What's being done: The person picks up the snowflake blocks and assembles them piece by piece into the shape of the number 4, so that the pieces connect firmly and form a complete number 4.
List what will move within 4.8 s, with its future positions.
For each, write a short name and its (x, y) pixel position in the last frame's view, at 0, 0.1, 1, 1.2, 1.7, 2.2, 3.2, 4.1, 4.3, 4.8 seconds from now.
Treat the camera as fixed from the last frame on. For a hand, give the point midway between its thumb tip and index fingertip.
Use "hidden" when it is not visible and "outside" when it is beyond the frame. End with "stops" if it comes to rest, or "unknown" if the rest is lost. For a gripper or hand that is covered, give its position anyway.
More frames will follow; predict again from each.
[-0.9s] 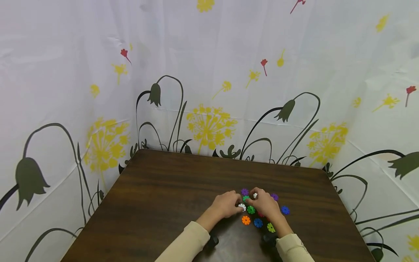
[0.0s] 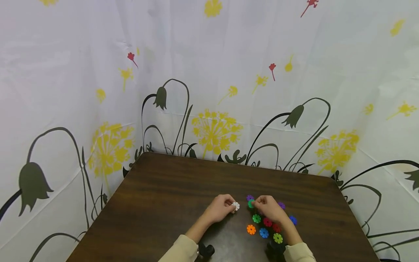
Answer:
white snowflake block: (236, 206) (230, 202) (225, 191) (226, 194) (226, 192) (225, 184) (211, 176) (218, 180) stops
green snowflake block: (251, 204) (251, 200) (232, 190) (232, 193) (231, 194) (231, 186) (218, 177) (225, 182) stops
white snowflake block: hidden hidden hidden hidden hidden hidden (261, 203) (237, 180) (235, 180) (233, 180)
left hand: (228, 205) (222, 201) (216, 190) (218, 192) (219, 192) (218, 186) (205, 176) (214, 179) stops
right hand: (245, 204) (244, 201) (226, 191) (227, 193) (225, 194) (238, 188) (254, 202) (230, 179) (227, 179) (226, 179)

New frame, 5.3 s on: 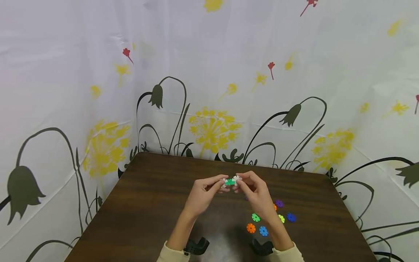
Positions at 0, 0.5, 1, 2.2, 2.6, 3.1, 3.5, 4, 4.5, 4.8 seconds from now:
white snowflake block: (224, 183) (217, 177) (209, 180) (205, 184) (208, 182) (208, 178) (218, 179) hidden hidden hidden
green snowflake block: (230, 182) (224, 178) (214, 179) hidden hidden hidden (225, 177) (227, 178) (228, 181) (227, 184)
white snowflake block: (236, 180) (231, 177) (221, 175) (219, 180) (223, 180) (223, 173) (233, 177) (238, 180) stops
red snowflake block: (276, 225) (276, 225) (276, 225) (275, 222) (277, 223) (269, 201) (258, 186) (250, 181) stops
left hand: (218, 177) (212, 177) (205, 176) (210, 179) (214, 179) (212, 172) (222, 174) (226, 178) (227, 181) (228, 182)
right hand: (228, 179) (239, 182) (259, 196) (265, 221) (267, 220) (260, 200) (251, 186) (243, 181) (239, 182) (239, 182)

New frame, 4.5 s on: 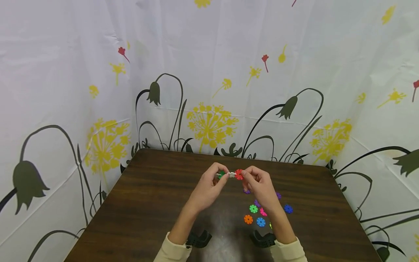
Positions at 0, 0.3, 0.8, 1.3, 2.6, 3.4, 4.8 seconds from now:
green snowflake block: (221, 174) (220, 177) (218, 176) (210, 171) (208, 171) (208, 173) (212, 175)
white snowflake block: (231, 175) (231, 175) (228, 175) (220, 169) (218, 171) (218, 172) (222, 173)
red snowflake block: (239, 175) (239, 174) (234, 175) (226, 168) (223, 170) (224, 171) (228, 173)
orange snowflake block: hidden hidden hidden hidden (269, 198) (267, 197) (256, 172)
left hand: (221, 174) (221, 175) (219, 176) (211, 171) (208, 171) (210, 173) (214, 175)
right hand: (233, 175) (233, 175) (228, 175) (242, 179) (262, 198) (260, 197) (250, 173)

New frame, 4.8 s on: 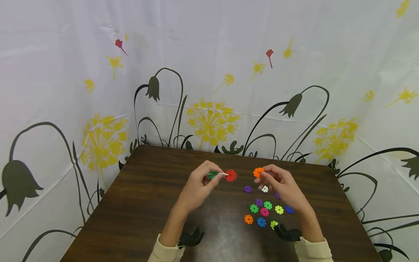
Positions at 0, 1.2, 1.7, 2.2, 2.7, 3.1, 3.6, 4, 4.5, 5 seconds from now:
red snowflake block: (230, 175) (238, 176) (236, 175) (230, 172) (228, 170) (224, 169) (225, 169) (224, 167) (225, 167) (229, 168)
orange snowflake block: (259, 172) (247, 174) (244, 173) (239, 172) (236, 170) (232, 166) (232, 167) (231, 163) (234, 164) (237, 166)
pink snowflake block: (264, 212) (264, 212) (264, 212) (264, 212) (264, 212) (263, 213) (261, 195) (258, 179) (249, 167) (245, 161)
left hand: (215, 176) (223, 175) (221, 175) (215, 172) (212, 171) (209, 168) (209, 168) (208, 166) (209, 167) (213, 169)
right hand: (252, 174) (238, 176) (235, 176) (246, 200) (254, 211) (258, 211) (253, 196) (252, 181) (247, 170) (241, 164)

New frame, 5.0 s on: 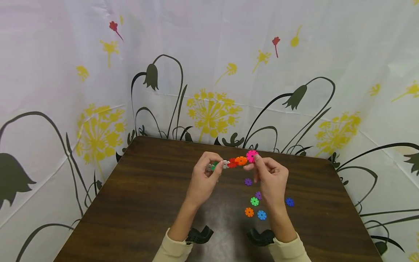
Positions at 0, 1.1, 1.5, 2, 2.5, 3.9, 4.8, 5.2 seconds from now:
white snowflake block: hidden hidden hidden (210, 167) (209, 168) (217, 170) (215, 173) (222, 173)
green snowflake block: (213, 167) (218, 169) (218, 169) hidden hidden (224, 168) (220, 172) (229, 172)
white snowflake block: (225, 164) (228, 163) (230, 166) (225, 161) (224, 161) (232, 166) (230, 170) (236, 168)
red snowflake block: (232, 163) (235, 161) (237, 165) (232, 158) (230, 158) (240, 165) (238, 168) (244, 166)
orange snowflake block: (241, 161) (243, 158) (244, 161) (239, 155) (237, 154) (248, 163) (246, 167) (252, 163)
pink snowflake block: (251, 156) (251, 155) (252, 157) (247, 151) (246, 151) (262, 162) (258, 167) (262, 160)
light blue snowflake block: (262, 215) (262, 215) (262, 215) (262, 215) (262, 215) (274, 164) (264, 164) (269, 157)
left hand: (216, 164) (219, 163) (221, 166) (215, 161) (215, 159) (223, 165) (222, 168) (224, 168)
right hand: (245, 159) (245, 160) (246, 164) (247, 167) (246, 201) (267, 164) (258, 164) (261, 157)

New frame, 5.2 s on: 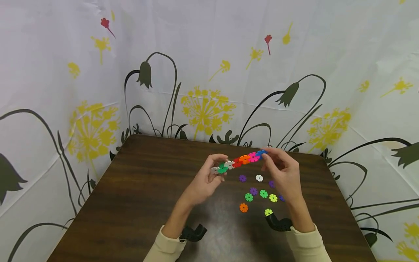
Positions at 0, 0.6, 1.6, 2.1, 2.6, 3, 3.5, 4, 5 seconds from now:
white snowflake block: (215, 170) hidden (222, 166) (219, 164) (219, 163) (224, 166) (228, 168) (226, 169) hidden
green snowflake block: (222, 169) (229, 185) (216, 164) (213, 159) (213, 159) (219, 163) (224, 166) (224, 168) (219, 168)
white snowflake block: (229, 165) (232, 177) (213, 158) (210, 152) (209, 151) (216, 155) (222, 160) (224, 162) (218, 162)
red snowflake block: (237, 162) (235, 171) (208, 155) (205, 146) (204, 145) (212, 150) (218, 157) (219, 160) (215, 158)
orange snowflake block: (245, 159) (238, 166) (204, 150) (202, 139) (200, 138) (207, 143) (214, 150) stops
pink snowflake block: (253, 156) (242, 160) (197, 148) (196, 133) (194, 131) (202, 136) (210, 145) (212, 150) (213, 146)
light blue snowflake block: (261, 154) (243, 154) (190, 143) (190, 124) (189, 121) (198, 126) (205, 137) (207, 142) (210, 139)
orange snowflake block: (244, 207) (244, 207) (244, 207) (244, 205) (243, 206) (241, 186) (237, 166) (230, 167) (221, 167)
left hand: (217, 165) (221, 190) (215, 170) (209, 170) (209, 169) (214, 171) (218, 172) (215, 174) (211, 172)
right hand: (253, 153) (236, 153) (234, 203) (234, 204) (235, 203) (236, 186) (234, 168) (227, 167) (218, 164)

